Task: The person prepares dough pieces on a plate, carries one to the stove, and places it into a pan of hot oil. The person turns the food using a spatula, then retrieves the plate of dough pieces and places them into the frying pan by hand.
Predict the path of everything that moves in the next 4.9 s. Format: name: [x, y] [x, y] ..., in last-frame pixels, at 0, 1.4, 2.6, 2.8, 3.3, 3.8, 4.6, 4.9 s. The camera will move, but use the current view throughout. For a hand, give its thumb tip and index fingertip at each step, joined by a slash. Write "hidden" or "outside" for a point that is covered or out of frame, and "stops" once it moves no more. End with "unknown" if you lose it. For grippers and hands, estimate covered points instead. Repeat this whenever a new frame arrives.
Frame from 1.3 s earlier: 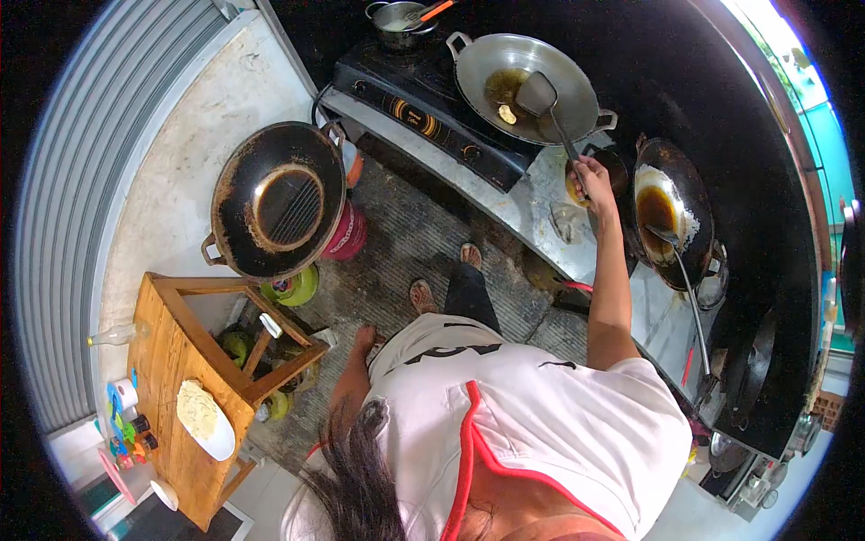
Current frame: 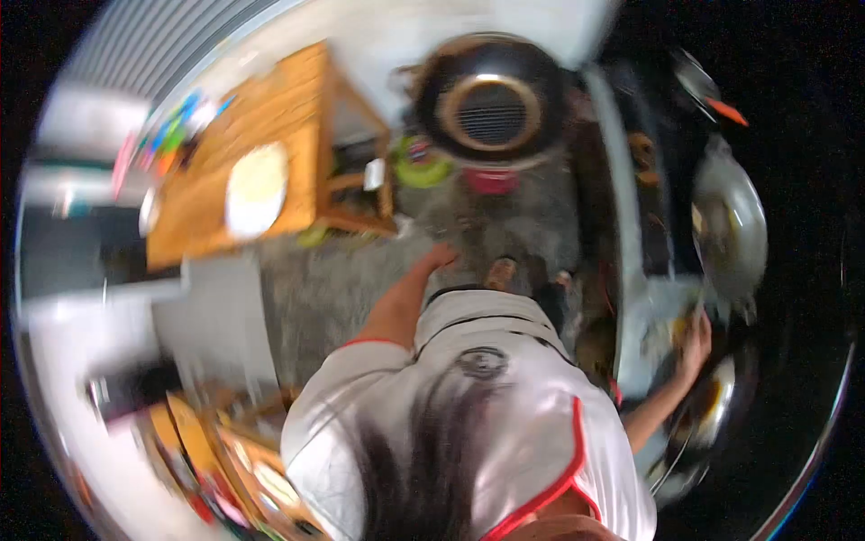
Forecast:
metal spatula with dark handle: [701, 291] [715, 273] [711, 267] [715, 275] [726, 302] [729, 458] [664, 504] [664, 497]
white plate of dough pieces: [257, 189] [254, 191] [237, 215] [270, 190] [495, 209] [624, 275] [680, 310] [679, 327]
golden fried dough piece: [697, 219] [694, 211] [700, 206] [704, 212] [717, 234] [757, 403] [692, 492] [690, 483]
left hand: [454, 258]/[452, 254] [259, 211]/[272, 205] [251, 255]/[259, 247] [276, 242]/[286, 231] [452, 265]/[469, 246] [570, 310]/[588, 300] [626, 350]/[636, 344] [628, 376]/[632, 357]
right hand: [695, 316]/[698, 309] [722, 311]/[715, 314] [699, 317]/[705, 307] [707, 326]/[710, 315] [726, 336]/[720, 339] [711, 493]/[714, 480] [652, 509]/[652, 507] [651, 505]/[649, 501]

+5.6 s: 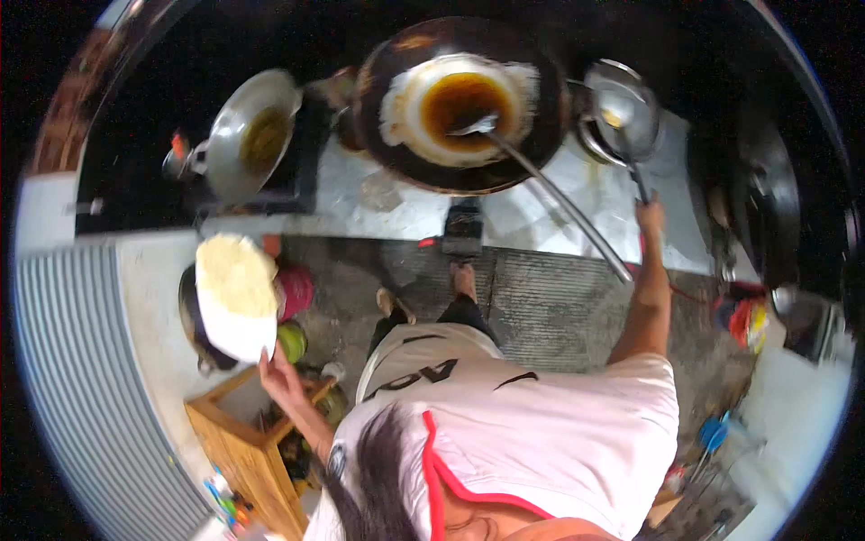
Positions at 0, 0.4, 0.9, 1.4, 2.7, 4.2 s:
metal spatula with dark handle: [634, 168] [633, 186] [633, 186] hidden hidden hidden
white plate of dough pieces: [238, 298] [234, 291] [227, 277] [198, 255] [202, 254] [198, 262]
golden fried dough piece: [612, 118] [576, 139] hidden hidden hidden hidden
left hand: [262, 350]/[263, 335] [261, 344]/[250, 329] [262, 318]/[249, 301] [223, 293]/[222, 278] [213, 301]/[212, 282] [202, 301]/[202, 280]
right hand: [641, 201]/[654, 191] [600, 101]/[597, 83] [241, 239]/[236, 224] [185, 265]/[173, 252] [182, 198]/[190, 182] [202, 277]/[199, 273]

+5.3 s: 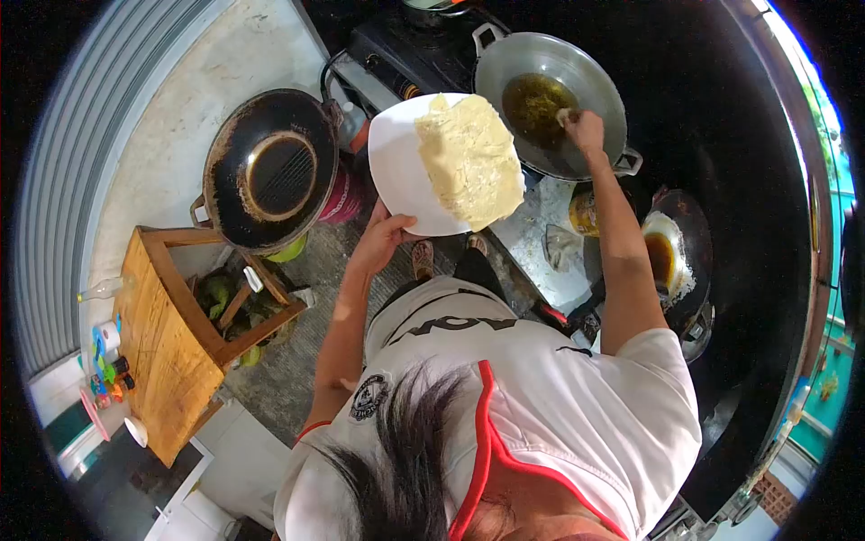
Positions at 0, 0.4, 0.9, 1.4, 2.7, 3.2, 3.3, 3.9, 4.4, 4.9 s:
white plate of dough pieces: [445, 164] [440, 164] [469, 164] [475, 166] [492, 190] [493, 193] [491, 196] [402, 210] [435, 201] [479, 213]
pale raw dough piece: hidden hidden hidden [502, 190] [506, 82] stops
pale raw dough piece: hidden hidden hidden hidden [480, 137] [531, 174] [545, 159] [552, 100] [563, 103] [576, 106]
left hand: [412, 217]/[404, 188] [401, 224]/[394, 187] [455, 235]/[445, 192] [461, 243]/[447, 201] [460, 273]/[446, 219] [462, 272]/[444, 224] [460, 274]/[442, 230] [397, 291]/[377, 261] [412, 286]/[395, 245] [438, 293]/[421, 235]
right hand: [563, 115]/[572, 118] [549, 93]/[556, 92] [477, 196]/[495, 185] [483, 196]/[497, 182] [500, 134]/[489, 123] [541, 164]/[542, 153] [567, 138]/[567, 131] [550, 110]/[554, 112] [468, 112]/[457, 95] [468, 146]/[461, 137]

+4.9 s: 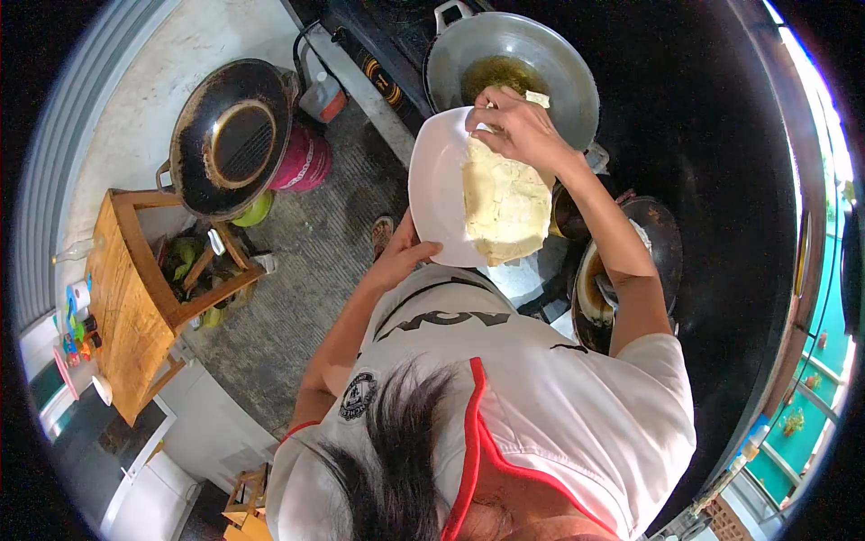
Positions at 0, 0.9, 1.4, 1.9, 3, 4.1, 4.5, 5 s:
white plate of dough pieces: [480, 187] [463, 183] [454, 172] [482, 175] [451, 182] [463, 160] [467, 158] [490, 169]
pale raw dough piece: [481, 130] [541, 103] [526, 97] hidden [534, 85] stops
pale raw dough piece: hidden hidden hidden [505, 117] [560, 88] [553, 75] stops
left hand: [439, 246]/[427, 197] [431, 245]/[419, 210] [432, 236]/[413, 201] [445, 235]/[433, 199] [429, 247]/[410, 212] [405, 196]/[413, 159] [408, 190]/[420, 157] [440, 205]/[442, 165]
right hand: [484, 133]/[479, 125] [549, 101]/[546, 92] [537, 90]/[540, 82] [513, 126]/[512, 114] [561, 90]/[559, 79] [514, 115]/[515, 106] [501, 125]/[499, 112] [516, 131]/[517, 124]

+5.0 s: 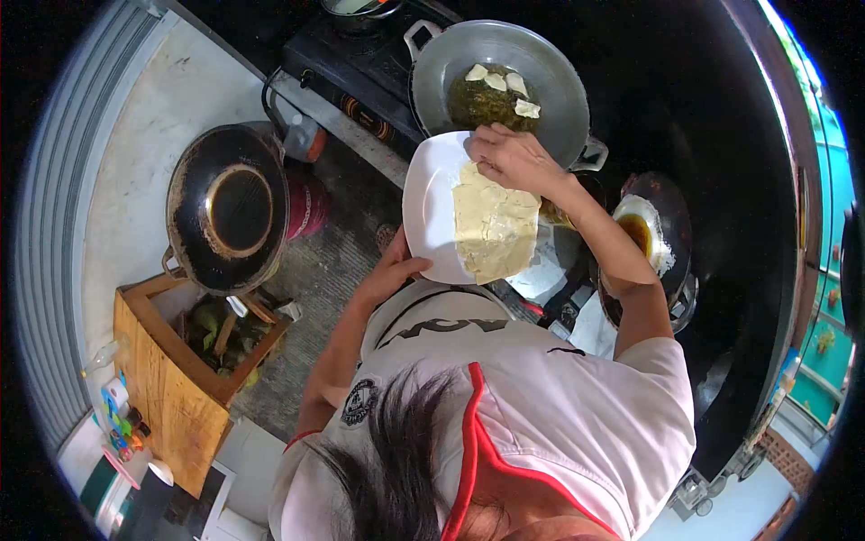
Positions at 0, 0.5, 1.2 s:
white plate of dough pieces: [470, 208] [460, 199] [372, 197]
pale raw dough piece: [472, 160] [514, 138] [486, 116]
left hand: [431, 262]/[421, 216] [430, 261]/[416, 225] [357, 265]/[340, 234]
right hand: [486, 161]/[485, 153] [526, 137]/[521, 129] [477, 160]/[482, 163]

